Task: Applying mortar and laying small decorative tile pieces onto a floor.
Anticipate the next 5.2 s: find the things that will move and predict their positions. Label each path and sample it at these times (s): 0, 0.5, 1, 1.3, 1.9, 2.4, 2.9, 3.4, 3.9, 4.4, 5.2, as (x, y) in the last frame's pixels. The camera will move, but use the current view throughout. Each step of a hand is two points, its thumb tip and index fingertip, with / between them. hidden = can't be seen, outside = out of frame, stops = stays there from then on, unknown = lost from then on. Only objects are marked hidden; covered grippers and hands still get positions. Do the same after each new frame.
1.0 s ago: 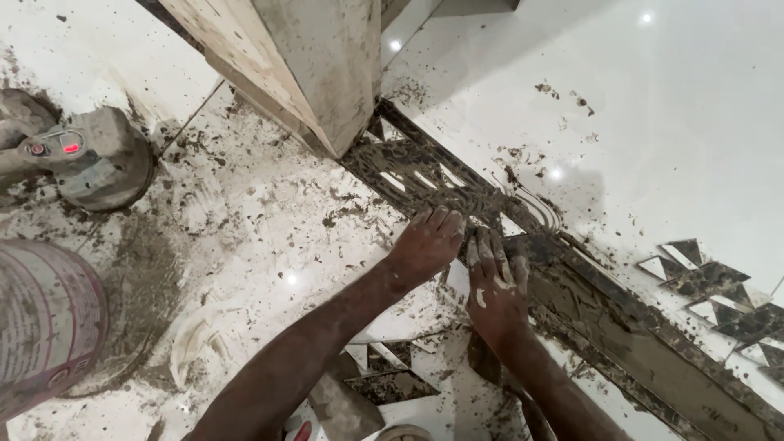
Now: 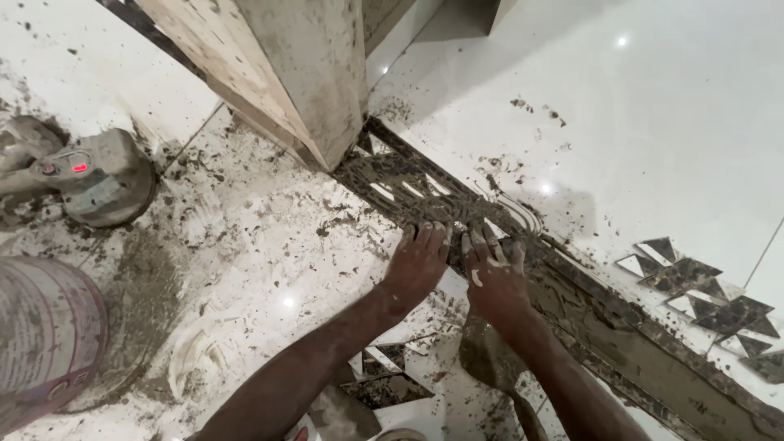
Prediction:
left hand: (435, 261)/(442, 236) (441, 259)/(448, 229) (476, 244)/(486, 226) (478, 241)/(488, 221) (485, 213)/(481, 214) (477, 203)/(480, 199) (474, 210)/(474, 208) (456, 232)/(440, 212) (456, 232)/(441, 212) (464, 217)/(442, 210) (465, 245)/(446, 206)
right hand: (474, 287)/(467, 243) (501, 275)/(502, 244) (527, 268)/(532, 250) (534, 268)/(530, 248) (538, 268)/(527, 253) (540, 271)/(530, 248) (536, 270)/(525, 250) stops

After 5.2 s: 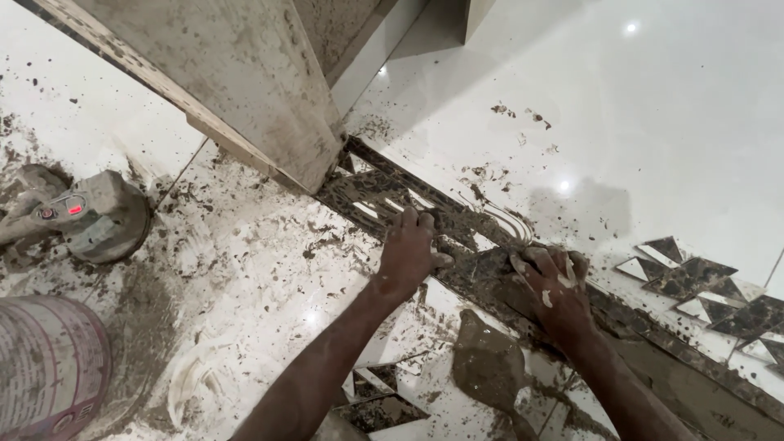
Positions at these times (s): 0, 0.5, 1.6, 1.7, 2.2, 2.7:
mortar-covered trowel: (491, 371) (491, 371) (491, 371) (491, 371) (491, 371) (523, 339)
left hand: (448, 262)/(426, 223) (449, 263)/(426, 225) (428, 247)/(428, 238) (427, 248)/(428, 238) (471, 256)/(471, 251) (475, 272)/(467, 236)
right hand: (523, 283)/(514, 260) (518, 280)/(516, 261) (510, 284)/(508, 259) (511, 288)/(511, 260) (520, 397)/(534, 373) (528, 373)/(524, 374)

